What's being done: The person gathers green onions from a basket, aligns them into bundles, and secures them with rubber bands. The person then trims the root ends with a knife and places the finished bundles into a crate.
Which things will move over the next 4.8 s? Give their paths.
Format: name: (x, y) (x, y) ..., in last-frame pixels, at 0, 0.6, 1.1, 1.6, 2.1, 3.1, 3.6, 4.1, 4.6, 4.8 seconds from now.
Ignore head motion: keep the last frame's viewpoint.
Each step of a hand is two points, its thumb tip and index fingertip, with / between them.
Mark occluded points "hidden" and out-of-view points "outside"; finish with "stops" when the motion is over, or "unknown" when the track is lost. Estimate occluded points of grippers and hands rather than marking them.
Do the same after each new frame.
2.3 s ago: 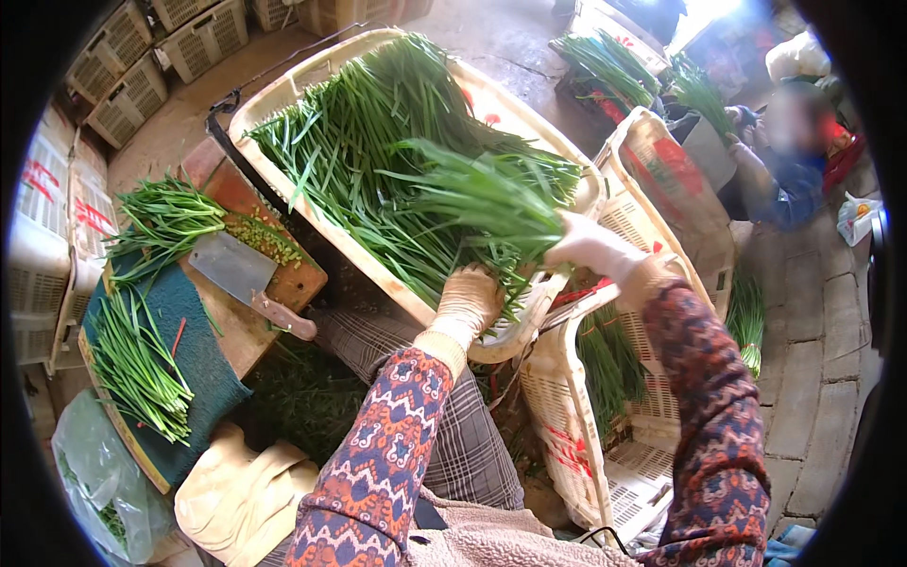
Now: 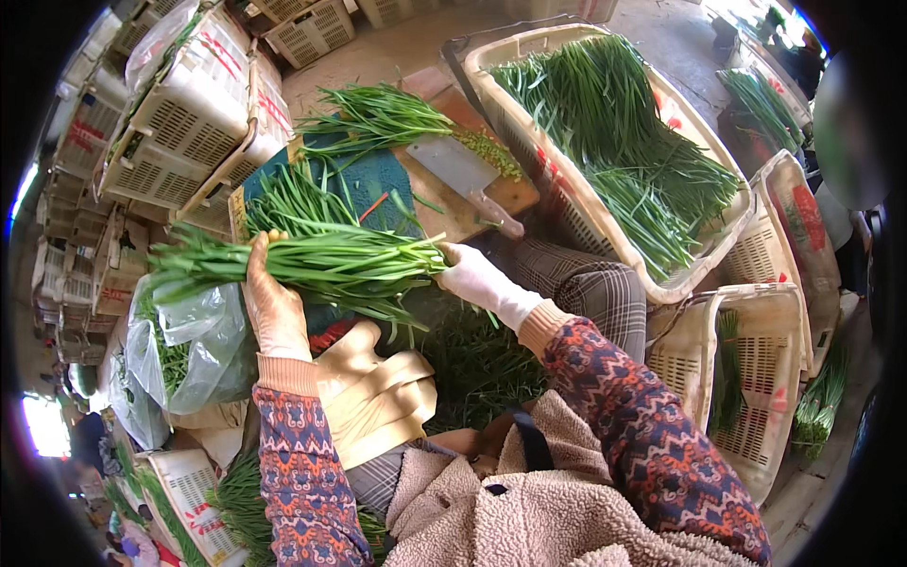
bunch of green onions: (319, 262) (285, 330) (330, 345) (309, 352) (302, 365) (318, 353) (325, 349) (330, 348) (326, 339) (336, 335)
left hand: (261, 241)/(265, 237) (227, 305)/(240, 306) (249, 328)/(244, 315) (217, 322)/(217, 326) (209, 323)/(215, 312) (240, 352)/(252, 351) (255, 362)/(271, 351) (256, 372)/(272, 356) (256, 365)/(271, 350) (259, 364)/(275, 349)
right hand: (430, 277)/(429, 249) (376, 346)/(365, 283) (534, 240)/(524, 258) (392, 339)/(393, 315) (484, 359)/(477, 313) (489, 381)/(492, 394) (397, 298)/(398, 295) (477, 271)/(479, 287) (396, 285)/(397, 282) (452, 259)/(448, 272)

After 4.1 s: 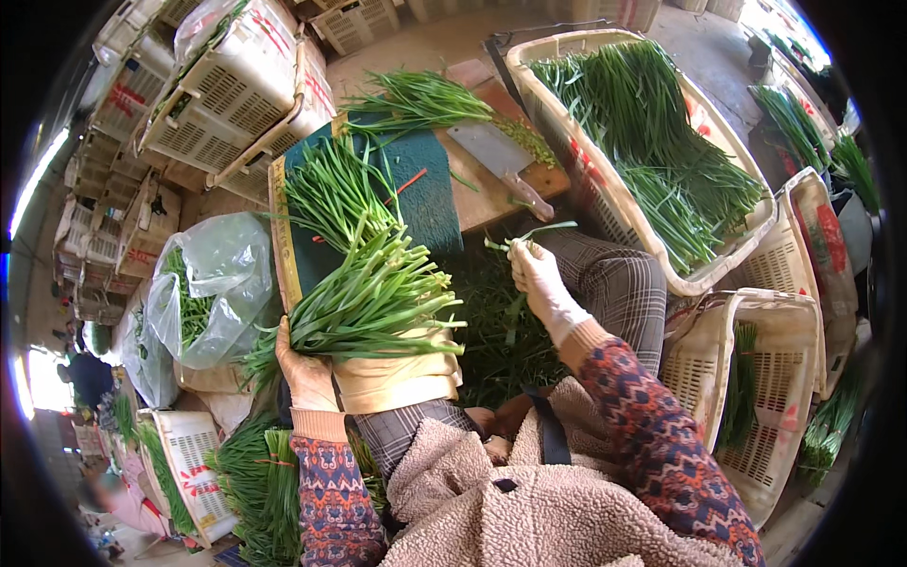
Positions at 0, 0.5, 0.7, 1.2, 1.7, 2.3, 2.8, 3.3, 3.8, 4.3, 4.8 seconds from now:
right hand: (508, 244)/(509, 260) (431, 243)/(432, 243) (485, 231)/(480, 243) (437, 292)/(451, 260) (433, 377)/(431, 372) (490, 253)/(487, 263) (458, 300)/(457, 292) (466, 310)/(468, 309) (473, 310)/(471, 327) (503, 307)/(511, 322) (498, 291)/(505, 293)

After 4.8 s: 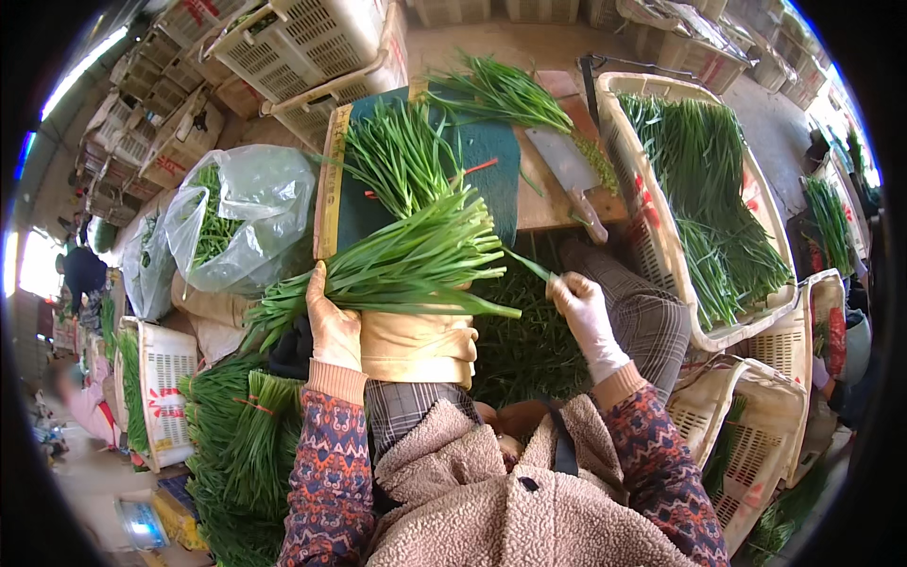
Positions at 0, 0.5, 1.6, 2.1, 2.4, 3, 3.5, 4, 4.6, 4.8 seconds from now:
bunch of green onions: (390, 265) (381, 264) (350, 294) (437, 204) (526, 223) (493, 232) (491, 224) (461, 225) (365, 329) (369, 333)
left hand: (320, 264)/(335, 256) (292, 252)/(302, 238) (242, 255)/(256, 256) (417, 124)/(442, 119) (445, 179)/(457, 184) (495, 305)/(511, 298) (500, 306)/(505, 302) (448, 329)/(450, 323) (272, 391)/(290, 345) (275, 405)/(291, 359)
right hand: (545, 296)/(548, 300) (457, 335)/(456, 319) (548, 328)/(542, 330) (452, 276)/(454, 182) (526, 230)/(507, 217) (523, 267)/(532, 273) (502, 314)/(511, 316) (538, 311)/(538, 295) (565, 311)/(566, 310) (524, 325)/(521, 320)

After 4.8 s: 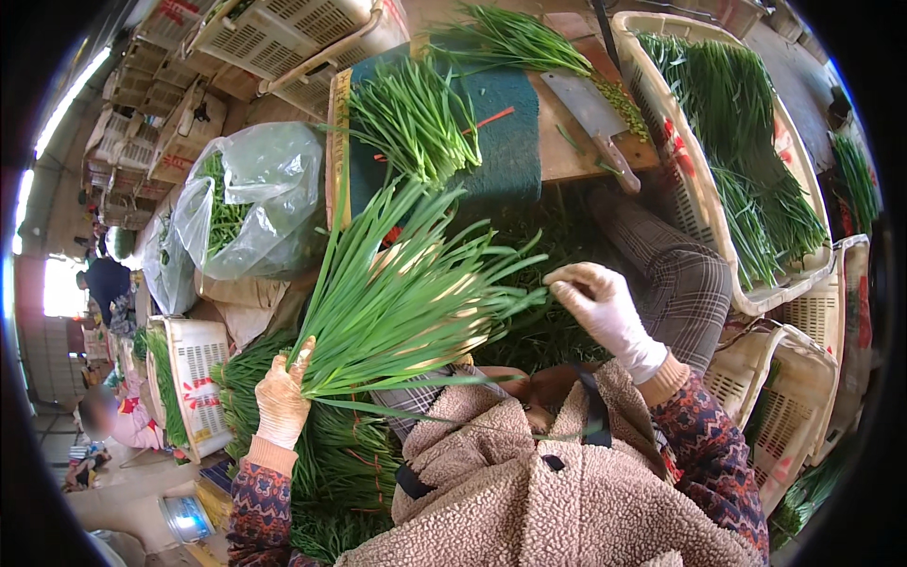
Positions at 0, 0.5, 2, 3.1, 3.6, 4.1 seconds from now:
bunch of green onions: (390, 305) (402, 227) (394, 107) (401, 119) stops
bunch of green onions: hidden hidden hidden (782, 203) (785, 218) (787, 225)
left hand: (299, 389)/(309, 341) (316, 307)/(278, 236) (410, 150)/(380, 154) (352, 143)/(323, 137) (567, 123)/(560, 111) (783, 263)/(777, 269)
right hand: (556, 289)/(552, 282) (355, 427)/(349, 340) (412, 192)/(431, 145) (799, 240)/(807, 223) (800, 264)/(811, 250) (784, 279)/(809, 240)

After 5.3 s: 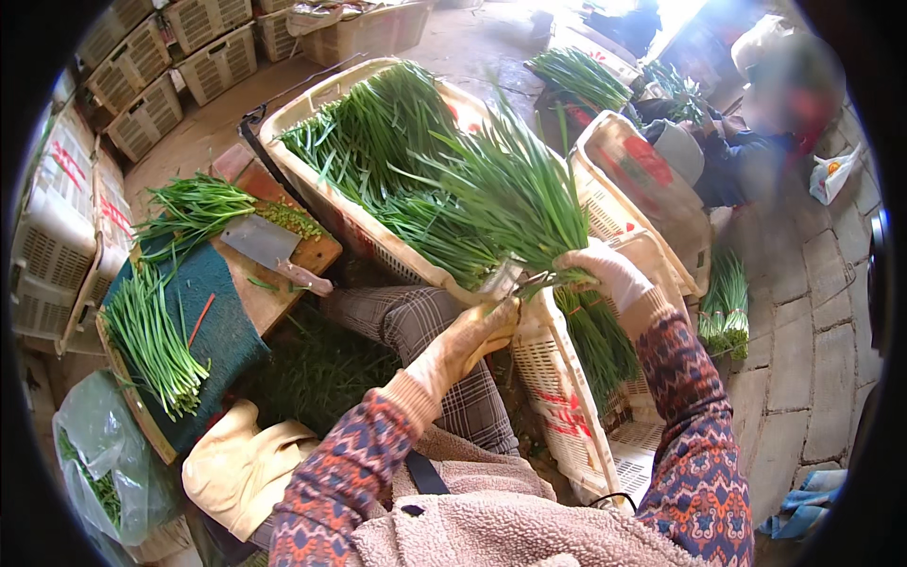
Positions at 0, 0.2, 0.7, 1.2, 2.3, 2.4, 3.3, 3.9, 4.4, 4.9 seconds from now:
bunch of green onions: (522, 198) (433, 246) (327, 299) (193, 203) (162, 347) (160, 352) (158, 453) (172, 451) (179, 450) (187, 471)
left hand: (509, 303)/(511, 300) (478, 292)/(490, 283) (351, 361)/(381, 351) (241, 303)/(225, 253) (105, 351)/(109, 336) (106, 359)/(112, 344) (99, 478)/(80, 445) (106, 482)/(86, 453) (113, 478)/(93, 448) (122, 494)/(91, 454)
right hand: (561, 264)/(554, 252) (497, 340)/(506, 282) (406, 360)/(412, 302) (208, 296)/(204, 226) (242, 345)/(251, 276) (247, 349)/(249, 296) (221, 470)/(191, 388) (277, 423)/(281, 403) (278, 401)/(287, 404) (274, 402)/(277, 380)

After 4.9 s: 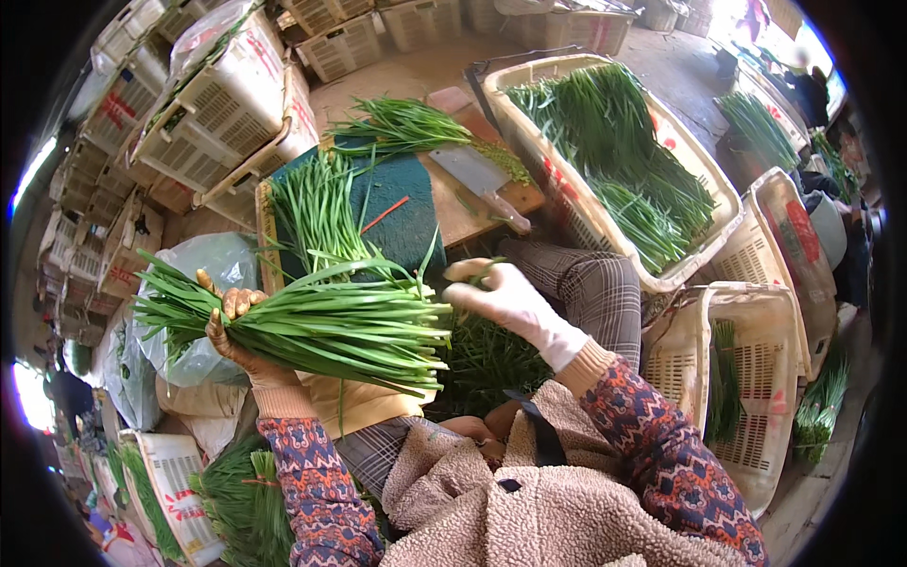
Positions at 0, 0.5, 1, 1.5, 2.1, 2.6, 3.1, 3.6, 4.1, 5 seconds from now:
bunch of green onions: (315, 323) (333, 315) (326, 321) (320, 344) (306, 335) (346, 329) (352, 324) (347, 306) (351, 320) (347, 328)
left hand: (221, 313)/(207, 266) (256, 299)/(275, 295) (247, 310)/(229, 262) (241, 298)/(246, 251) (234, 326)/(236, 301) (264, 343)/(287, 326) (274, 338)/(288, 328) (276, 342)/(288, 326) (269, 346)/(282, 334) (264, 350)/(282, 335)
right hand: (455, 289)/(458, 277) (436, 263)/(431, 274) (489, 301)/(495, 303) (403, 374)/(372, 335) (498, 308)/(499, 307) (410, 321)/(393, 295) (432, 284)/(427, 284) (485, 263)/(486, 276) (450, 357)/(452, 347) (423, 342)/(416, 335)

